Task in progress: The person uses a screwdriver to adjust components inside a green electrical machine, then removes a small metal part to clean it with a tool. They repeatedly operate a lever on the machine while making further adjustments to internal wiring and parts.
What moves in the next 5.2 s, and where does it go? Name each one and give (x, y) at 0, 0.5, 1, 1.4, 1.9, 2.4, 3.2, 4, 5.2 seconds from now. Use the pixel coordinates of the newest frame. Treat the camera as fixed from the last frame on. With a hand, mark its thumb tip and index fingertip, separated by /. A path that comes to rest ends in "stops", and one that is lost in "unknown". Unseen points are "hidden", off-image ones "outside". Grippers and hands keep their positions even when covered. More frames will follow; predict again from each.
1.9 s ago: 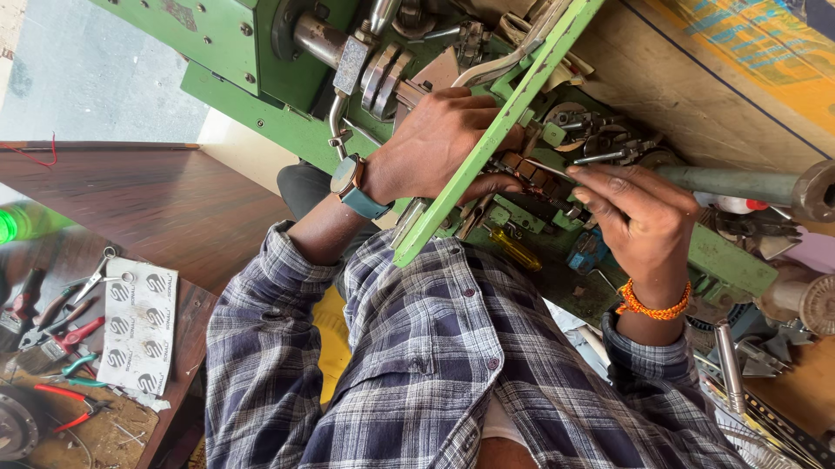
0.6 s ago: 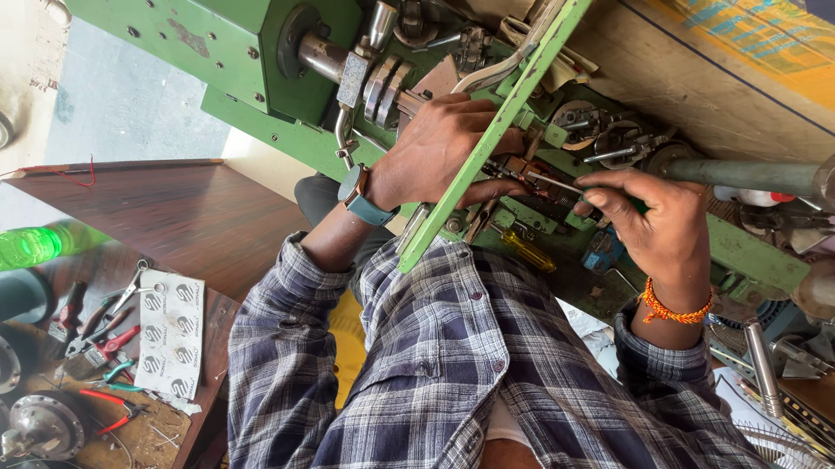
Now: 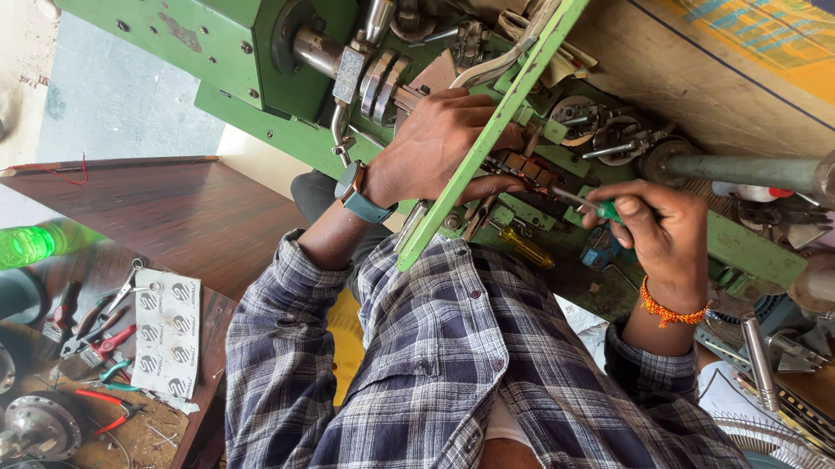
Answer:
green-handled screwdriver: (596, 207) (610, 176) (602, 182) (599, 181) (615, 180) (597, 202) (584, 192) (591, 205) (625, 187)
left hand: (514, 194)/(510, 147) (513, 191)/(507, 146) (512, 192)/(509, 147) (514, 195)/(514, 146) (514, 188)/(514, 143) (503, 184)/(529, 150) (500, 183)/(542, 151) (492, 184)/(528, 146) (501, 178)/(532, 132)
right hand: (623, 201)/(596, 196) (603, 176)/(616, 164) (585, 182)/(595, 162) (582, 182)/(594, 162) (624, 164)/(620, 156) (560, 196)/(565, 175) (553, 189)/(554, 164) (553, 203)/(559, 168) (600, 183)/(609, 148)

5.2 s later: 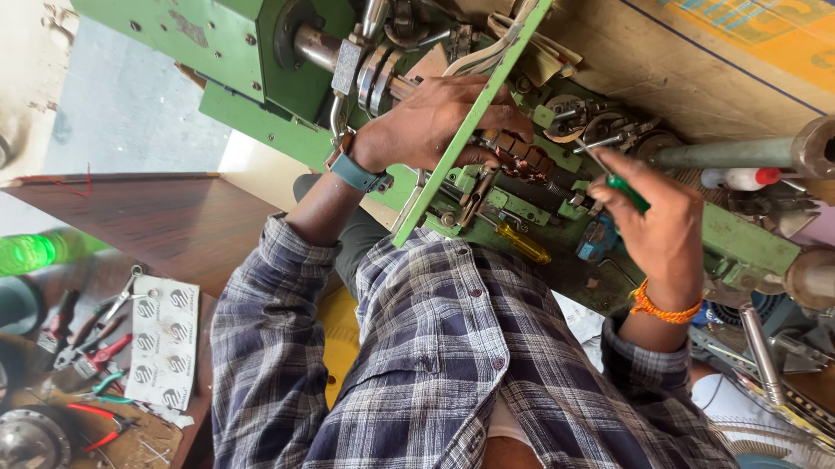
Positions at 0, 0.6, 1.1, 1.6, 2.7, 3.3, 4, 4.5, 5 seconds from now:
green-handled screwdriver: (616, 184) (582, 142) (571, 140) (572, 139) (540, 189) (556, 188) (617, 212) (652, 215) (590, 239)
left hand: (498, 177)/(526, 132) (489, 170)/(523, 126) (492, 179)/(522, 133) (491, 175)/(520, 135) (499, 189)/(517, 139) (498, 175)/(515, 133) (512, 158)/(519, 124) (510, 151)/(528, 113) (504, 149)/(525, 115)
right hand: (592, 181)/(600, 147) (596, 135)/(585, 122) (587, 133)/(577, 121) (597, 133)/(583, 122) (551, 211)/(544, 178) (567, 211)/(559, 177) (611, 218)/(627, 197) (644, 227)/(665, 207) (593, 248)/(594, 229)

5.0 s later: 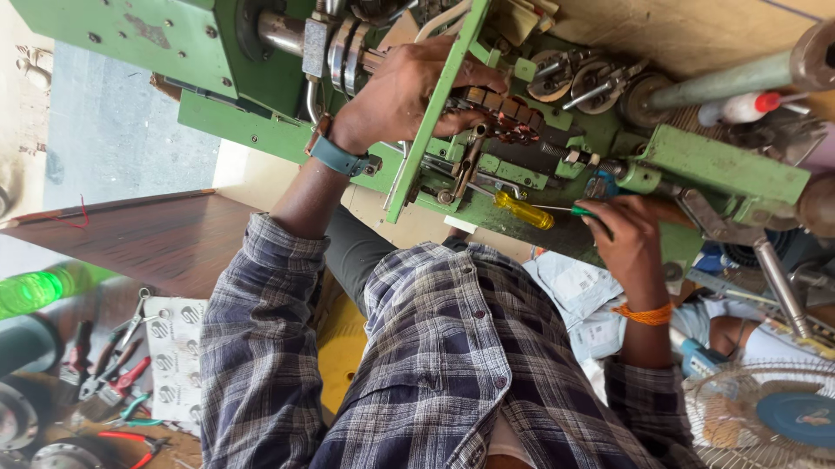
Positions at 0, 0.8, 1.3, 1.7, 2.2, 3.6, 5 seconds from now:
green-handled screwdriver: (578, 211) (561, 138) stops
green winding arm with metal tubes: (441, 94) (441, 94) (441, 94) (441, 94) (441, 94) (487, 60) (403, 87)
left hand: (478, 125)/(496, 87) (409, 98)/(410, 91) (326, 130)/(349, 136) (335, 116)/(353, 126) (315, 173)/(334, 185) (406, 85)/(411, 55) (336, 203)/(353, 181)
right hand: (583, 220)/(581, 201) (569, 164)/(568, 151) (449, 123)/(454, 110) (456, 131)/(462, 117) (466, 130)/(466, 126) (566, 204)/(567, 193) (535, 220)/(534, 211)

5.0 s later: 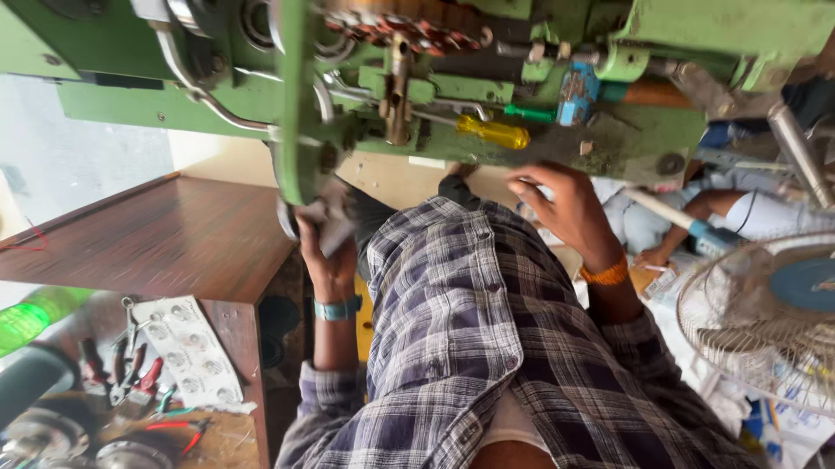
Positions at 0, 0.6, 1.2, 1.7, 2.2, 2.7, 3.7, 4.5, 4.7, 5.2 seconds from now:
green winding arm with metal tubes: (298, 98) (408, 135) stops
small metal wire guide with pulley: (313, 219) (646, 201) (614, 142) (603, 142) (624, 138) (623, 143) (607, 163) (634, 144) (638, 146) (628, 149)
dark Allen key: (616, 119) (616, 119) hidden hidden (639, 152) (612, 150) (583, 172) (614, 199) (612, 183) (599, 177)
left hand: (297, 218)/(317, 186) (577, 207)/(605, 168) (565, 143)/(577, 127) (596, 165)/(611, 126) (603, 160)/(625, 124) (612, 170)/(638, 124) (603, 189)/(632, 145) (620, 163)/(657, 123) (623, 163)/(661, 124) (620, 171)/(641, 132)
right hand: (514, 188)/(512, 177) (683, 219)/(679, 181) (640, 124)/(656, 100) (652, 102)/(642, 79) (691, 160)/(685, 154) (663, 164)/(650, 161) (623, 189)/(607, 190) (646, 180)/(635, 179) (652, 161)/(631, 164) (626, 154)/(617, 162)

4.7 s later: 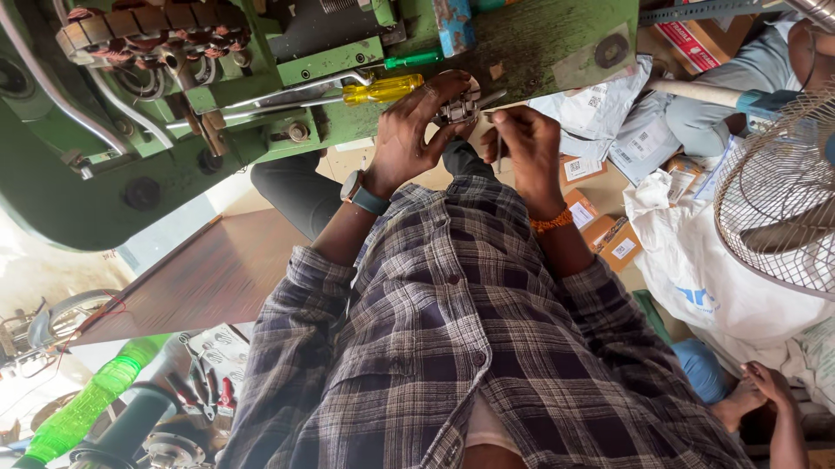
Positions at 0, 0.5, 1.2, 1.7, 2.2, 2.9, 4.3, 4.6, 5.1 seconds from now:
small metal wire guide with pulley: (458, 106) (460, 111) (448, 110) (454, 103) (458, 130) (456, 120) (454, 127) (450, 127) (452, 135)
dark Allen key: (498, 146) (495, 143) (473, 132) (514, 137) (561, 143) (499, 77) hidden (524, 126) (494, 147)
left hand: (459, 126)/(461, 79) (467, 133)/(460, 92) (461, 129)/(443, 86) (464, 119)/(448, 83) (474, 153)/(474, 111) (467, 148)/(461, 103) (466, 148)/(453, 106) (459, 152)/(448, 109) (463, 159)/(456, 113)
right hand: (499, 115)/(491, 122) (491, 114)/(487, 125) (489, 113)/(468, 131) (485, 118)/(477, 108) (575, 129)/(564, 136) (489, 106)/(507, 55) (482, 112)/(481, 111) (517, 113)/(516, 116) (475, 135)/(474, 124)

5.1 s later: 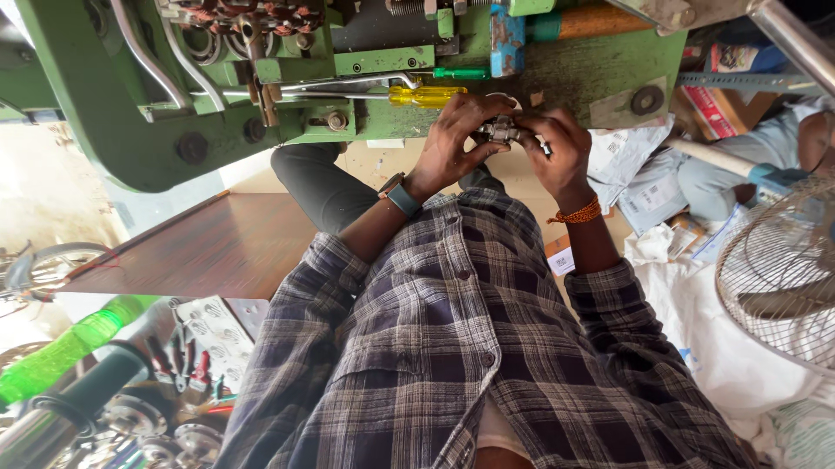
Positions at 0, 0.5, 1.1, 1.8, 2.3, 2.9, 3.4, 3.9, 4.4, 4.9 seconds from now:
dark Allen key: (541, 143) (538, 151) (592, 129) (574, 136) (522, 141) (505, 144) (563, 101) (556, 138) (534, 126) (534, 124)
left hand: (508, 153)/(508, 104) (503, 158)/(506, 117) (501, 162)/(506, 124) (501, 159)/(507, 120) (498, 153)/(503, 114) (497, 154)/(503, 113) (502, 150)/(506, 109) (499, 150)/(506, 108) (500, 149)/(506, 105) (500, 145)/(507, 101)
right hand: (522, 130)/(523, 118) (521, 137)/(522, 129) (592, 138)/(591, 94) (573, 141)/(576, 127) (524, 145)/(529, 141) (524, 154)/(525, 156) (571, 124)/(575, 127) (556, 139)/(561, 133) (548, 137)/(553, 130) (559, 129)/(550, 140)

